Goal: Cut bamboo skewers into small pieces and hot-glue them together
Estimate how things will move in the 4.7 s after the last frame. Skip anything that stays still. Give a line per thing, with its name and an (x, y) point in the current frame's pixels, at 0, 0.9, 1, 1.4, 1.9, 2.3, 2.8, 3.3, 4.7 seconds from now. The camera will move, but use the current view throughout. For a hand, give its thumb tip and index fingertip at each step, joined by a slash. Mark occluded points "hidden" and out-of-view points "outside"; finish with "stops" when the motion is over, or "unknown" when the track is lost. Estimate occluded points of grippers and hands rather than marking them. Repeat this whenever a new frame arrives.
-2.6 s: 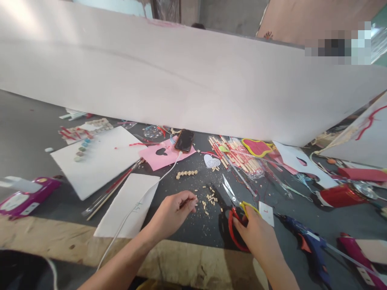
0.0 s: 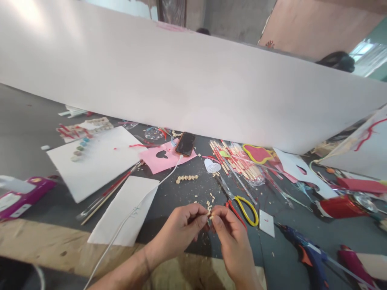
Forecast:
red and yellow handled scissors: (233, 201) (233, 201) (233, 201) (233, 201) (233, 201) (233, 201) (233, 201) (233, 201) (232, 232)
long bamboo skewer: (195, 217) (206, 227) (206, 228) (203, 232) (201, 230) (199, 229) (197, 228) (186, 222) (188, 214)
small cut bamboo piece: (210, 217) (220, 226) (220, 226) (218, 227) (216, 224) (216, 224) (215, 224) (208, 220) hidden
left hand: (209, 215)/(210, 225) (218, 226)/(217, 239) (217, 225)/(215, 238) (217, 229)/(216, 240) (209, 228)/(209, 231) (209, 226)/(208, 231) (208, 226)/(207, 234) (195, 219)/(192, 228) (200, 210)/(197, 221)
right hand: (214, 214)/(211, 219) (223, 228)/(220, 230) (224, 228)/(219, 229) (221, 226)/(217, 232) (219, 221)/(217, 230) (220, 221)/(217, 230) (218, 221)/(215, 231) (212, 219)/(210, 219) (219, 254)/(229, 213)

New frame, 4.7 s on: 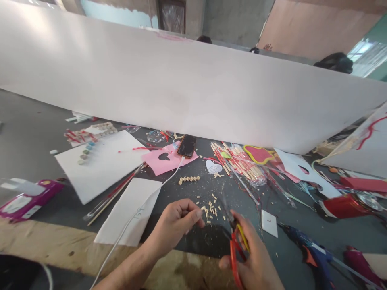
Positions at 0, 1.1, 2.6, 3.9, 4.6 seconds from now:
red and yellow handled scissors: (235, 231) (226, 246) (225, 247) (224, 249) (222, 252)
long bamboo skewer: (190, 213) (196, 219) (195, 221) (196, 219) (189, 227)
left hand: (202, 209)/(200, 220) (207, 218)/(208, 226) (210, 220)/(211, 226) (213, 217)/(210, 226) (203, 219)/(205, 231)
right hand: (222, 252)/(231, 212) (221, 258)/(219, 225) (224, 253)/(219, 226) (220, 253)/(218, 225) (217, 252)/(216, 223)

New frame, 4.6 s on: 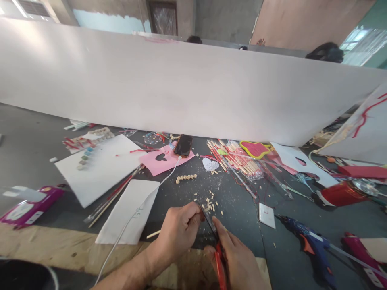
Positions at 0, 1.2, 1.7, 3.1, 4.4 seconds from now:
long bamboo skewer: (185, 222) (190, 216) (189, 215) (190, 216) (189, 218)
left hand: (198, 214)/(201, 225) (207, 213)/(202, 222) (206, 212)/(202, 222) (202, 214)/(203, 222) (202, 211)/(204, 217)
right hand: (214, 244)/(212, 217) (215, 247)/(215, 219) (215, 245)/(214, 218) (222, 244)/(218, 233) (216, 236)/(219, 236)

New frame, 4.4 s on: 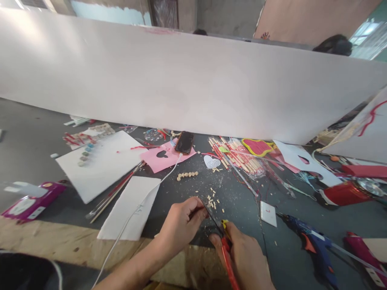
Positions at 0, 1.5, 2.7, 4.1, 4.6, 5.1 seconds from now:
left hand: (204, 209)/(206, 215) (208, 208)/(203, 216) (205, 221)/(209, 224) (205, 224)/(209, 226) (205, 214)/(209, 218) (207, 222)/(208, 223)
right hand: (217, 233)/(221, 234) (219, 242)/(221, 223) (218, 238)/(218, 227) (216, 236)/(218, 226) (217, 233)/(220, 227) (216, 241)/(218, 227)

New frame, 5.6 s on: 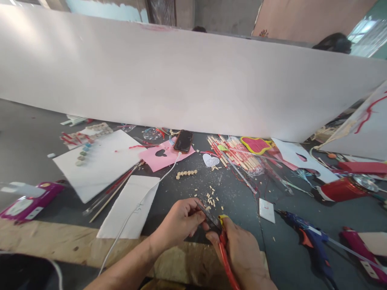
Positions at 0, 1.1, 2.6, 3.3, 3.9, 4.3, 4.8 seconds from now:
long bamboo skewer: (194, 213) (181, 222) (190, 211) stops
left hand: (208, 212)/(207, 218) (198, 211)/(201, 222) (202, 213)/(204, 216) (203, 207)/(207, 213) (207, 210)/(204, 217) (206, 208)/(206, 217) (204, 211)/(206, 220)

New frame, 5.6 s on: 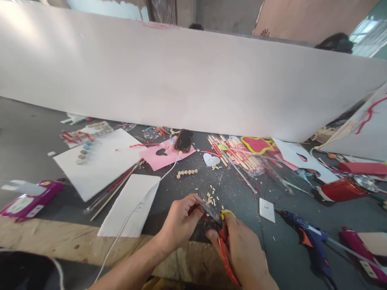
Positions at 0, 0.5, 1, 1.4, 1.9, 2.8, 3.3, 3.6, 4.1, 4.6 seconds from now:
red and yellow handled scissors: (221, 228) (221, 231) (221, 226) (221, 231) (225, 239) (225, 229) (227, 220) (243, 207) (238, 186) (239, 186)
long bamboo skewer: (191, 210) (193, 211) (193, 207) (194, 211) (196, 218) (197, 208) (196, 204) (177, 187) (194, 208) (186, 217)
left hand: (203, 206)/(206, 211) (208, 211)/(207, 216) (206, 203)/(207, 211) (208, 208)/(206, 218) (207, 215)/(210, 224) (214, 206)/(210, 215) (209, 199)/(204, 207) (186, 182)/(184, 190) (203, 207)/(204, 215) (205, 212)/(204, 223)
right hand: (216, 228)/(219, 220) (216, 228)/(217, 224) (219, 234)/(219, 219) (216, 228)/(219, 227) (218, 232)/(222, 237) (216, 226)/(221, 224) (219, 225)/(225, 220) (235, 209)/(241, 208) (239, 189)/(243, 182) (240, 186)/(247, 191)

